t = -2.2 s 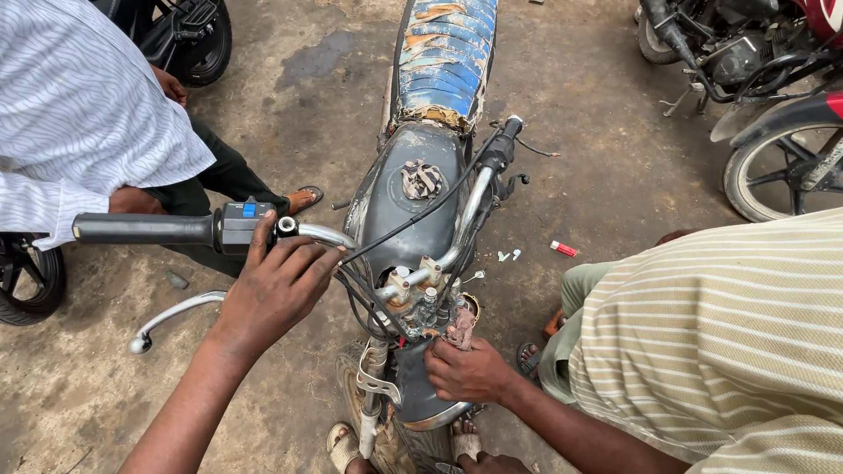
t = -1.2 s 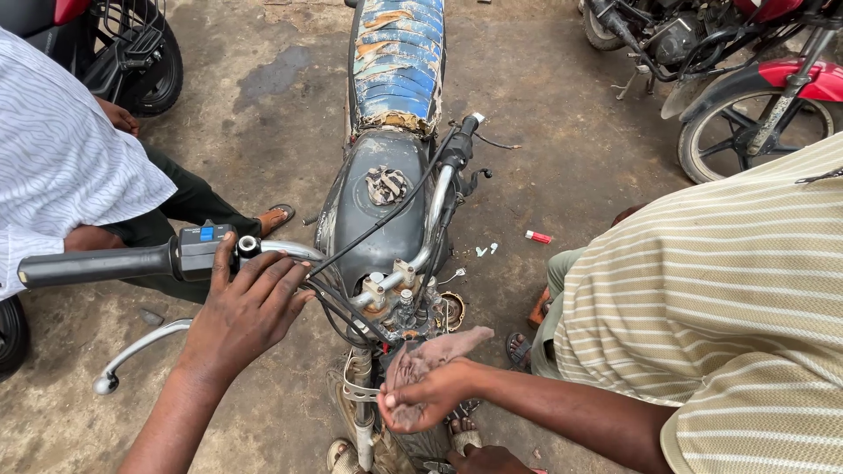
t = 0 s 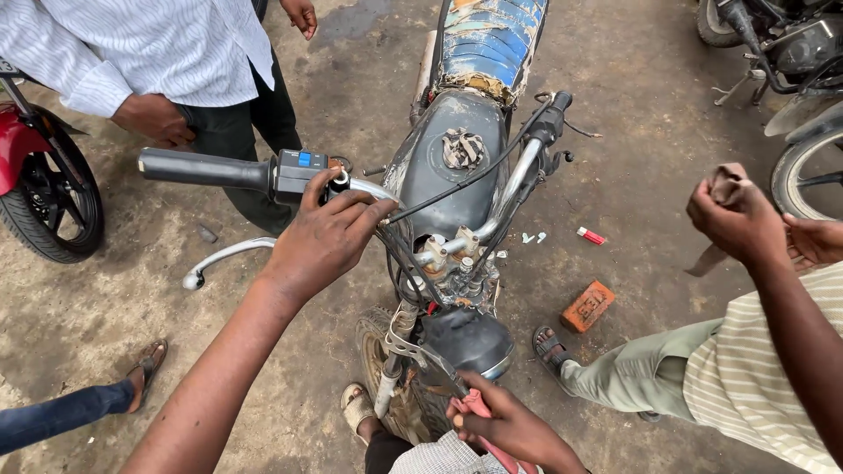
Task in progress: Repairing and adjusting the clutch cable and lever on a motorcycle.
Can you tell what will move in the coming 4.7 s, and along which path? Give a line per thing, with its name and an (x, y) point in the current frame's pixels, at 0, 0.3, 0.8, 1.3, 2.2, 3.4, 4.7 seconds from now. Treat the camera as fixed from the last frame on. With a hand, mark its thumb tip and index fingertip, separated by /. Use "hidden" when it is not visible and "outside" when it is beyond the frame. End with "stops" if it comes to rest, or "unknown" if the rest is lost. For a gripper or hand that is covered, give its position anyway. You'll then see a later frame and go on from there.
red-handled pliers: (477, 408) (490, 356) (488, 297) (495, 267) (403, 277) (399, 251) (407, 325)
chrome motorcycle handlebar: (445, 249) (437, 253) (416, 262) (405, 264) (350, 260) (385, 236) (373, 231)
silver hand lever: (248, 245) (248, 245) (248, 245) (248, 245) (248, 245) (321, 251) (309, 241)
left hand: (365, 231)/(392, 204) (379, 243)/(390, 206) (327, 186)/(314, 152) (323, 182)/(283, 151) (323, 188)/(284, 152) (281, 243)/(319, 158) (275, 225)/(313, 150)
right hand: (459, 421)/(452, 377) (461, 408)/(465, 343) (438, 369)/(453, 305) (448, 315)/(458, 281) (369, 305)/(383, 294) (367, 307)/(377, 287) (364, 305)/(372, 288)

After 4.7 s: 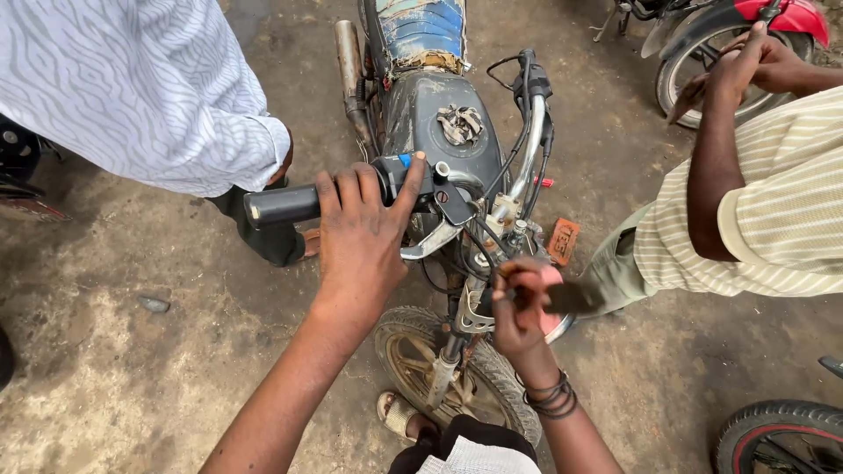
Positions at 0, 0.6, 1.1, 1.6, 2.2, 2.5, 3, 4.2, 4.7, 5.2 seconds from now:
red-handled pliers: (553, 292) (497, 225) (498, 240) (494, 251) (504, 250) (528, 303) (516, 289) (610, 380) (596, 393) (612, 376)
chrome motorcycle handlebar: (498, 217) (503, 221) (505, 230) (509, 227) (510, 230) (505, 231) (504, 234) (506, 232) (487, 237) (490, 231)
silver hand lever: (415, 250) (419, 259) (422, 267) (425, 271) (424, 265) (422, 266) (425, 271) (409, 278) stops
left hand: (382, 244)/(420, 156) (391, 245)/(424, 156) (393, 251)/(427, 165) (398, 247)/(431, 162) (399, 258)/(429, 164) (399, 256)/(430, 163) (397, 259)/(430, 170) (475, 233)/(423, 156) (448, 235)/(396, 157) (451, 258)/(419, 154)
right hand: (497, 291)/(501, 272) (485, 283)/(484, 270) (484, 289)/(487, 274) (479, 299)/(483, 286) (487, 298)/(492, 283) (500, 298)/(510, 285) (491, 298)/(502, 287) (602, 405)/(604, 389) (603, 414)/(602, 393) (609, 409)/(607, 391)

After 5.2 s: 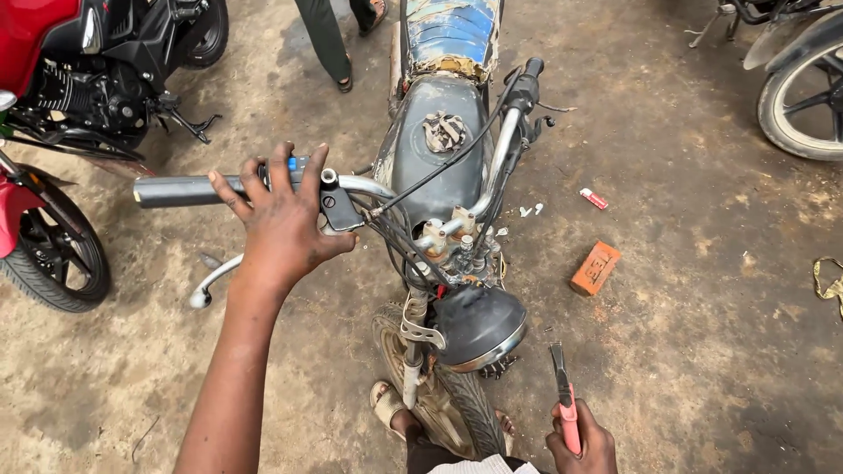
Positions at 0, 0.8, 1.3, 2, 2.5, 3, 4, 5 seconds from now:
red-handled pliers: (565, 400) (517, 362) (461, 290) (399, 247) (566, 328) (545, 411) (440, 345) (437, 345)
chrome motorcycle handlebar: (445, 230) (448, 234) (442, 232) (427, 236) (445, 230) stops
black control cable: (454, 158) (454, 158) (454, 158) (454, 158) (454, 158) (450, 152) (490, 225) (482, 331)
left hand: (356, 253)/(324, 151) (351, 213)/(335, 170) (346, 261)/(335, 165) (347, 262)/(327, 166) (384, 261)/(373, 224) (440, 193)/(423, 164) (484, 220)/(491, 237) (491, 301)/(494, 324)
right hand: (553, 434)/(557, 415) (503, 412)/(493, 373) (426, 327)/(423, 285) (402, 277)/(403, 258) (472, 319)/(491, 298) (502, 427)/(519, 394) (398, 402)/(407, 373) (403, 392)/(417, 353)

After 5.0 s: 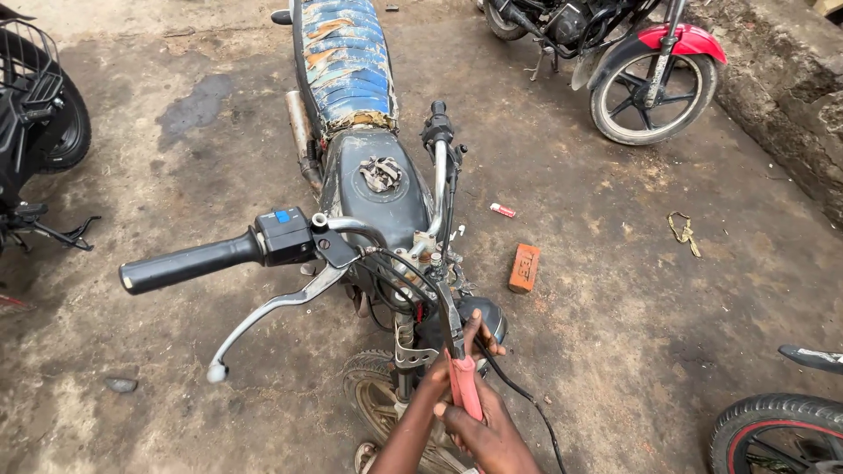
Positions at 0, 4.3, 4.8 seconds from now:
red-handled pliers: (457, 358) hidden (618, 338)
black control cable: (477, 342) (450, 241) (450, 241)
left hand: (478, 311)/(485, 332) (418, 268)/(401, 250) (368, 259)/(365, 226)

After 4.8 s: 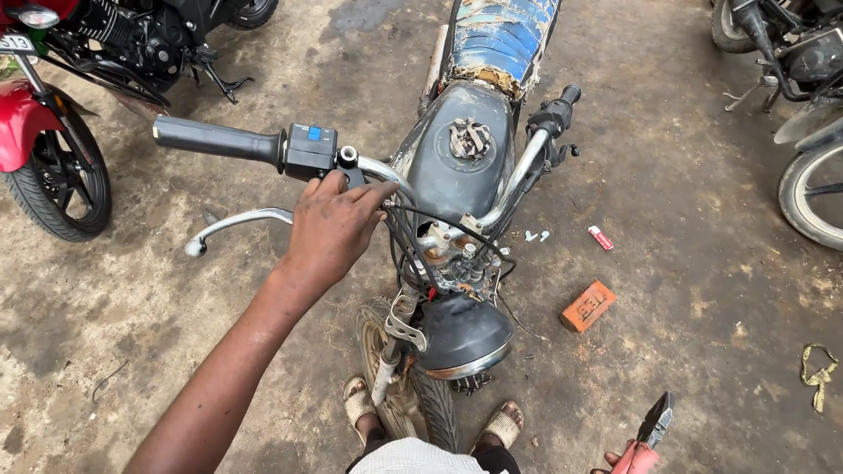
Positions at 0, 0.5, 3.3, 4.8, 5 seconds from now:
red-handled pliers: (645, 438) (581, 452) (467, 380) (426, 269) (454, 305)
chrome motorcycle handlebar: (452, 233) (457, 257) (442, 248) (422, 248) (429, 254)
silver hand lever: (267, 213) (267, 213) (260, 236) (259, 233) (270, 235)
left hand: (380, 218)/(392, 183) (356, 237)/(371, 171) (247, 226)/(251, 144) (296, 251)/(288, 219) (296, 251)/(291, 219)
right hand: (636, 438)/(639, 442) outside/(557, 455) (452, 426)/(459, 388) (380, 325)/(385, 303) (377, 311)/(387, 292)

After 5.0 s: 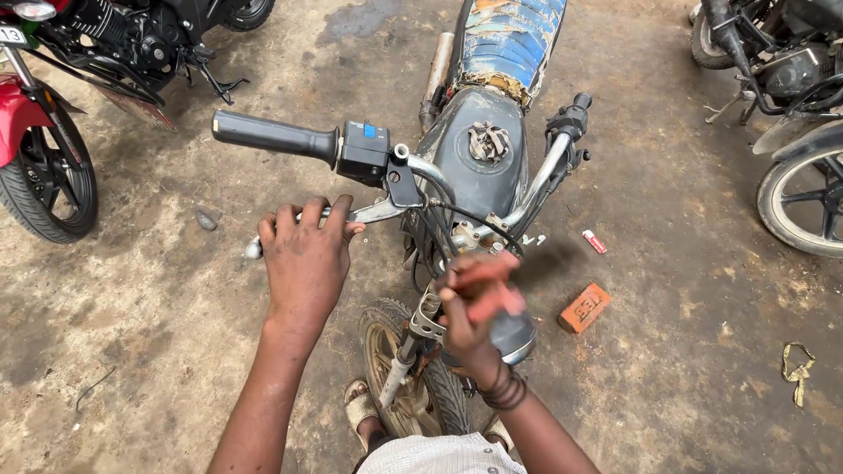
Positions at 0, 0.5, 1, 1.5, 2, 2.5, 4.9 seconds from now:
red-handled pliers: (514, 279) (502, 257) (453, 247) (741, 267) (636, 371) (663, 359) hidden
chrome motorcycle handlebar: (479, 232) (477, 229) (499, 235) (516, 222) (505, 231) (482, 226) (483, 261)
black control cable: (485, 222) (485, 222) (485, 222) (485, 222) (485, 222) (490, 229) (559, 231)
silver hand lever: (325, 213) (325, 208) (318, 217) (283, 208) stops
left hand: (345, 231)/(340, 198) (342, 228)/(337, 198) (357, 230)/(348, 200) (439, 200)/(463, 152) (428, 195)/(465, 169) (445, 224)/(459, 196) (505, 205)/(527, 182)
right hand: (436, 286)/(444, 269) (433, 276)/(440, 262) (428, 294)/(433, 285) (641, 305)/(659, 246) (607, 390)/(629, 367) (612, 396)/(616, 347) unknown

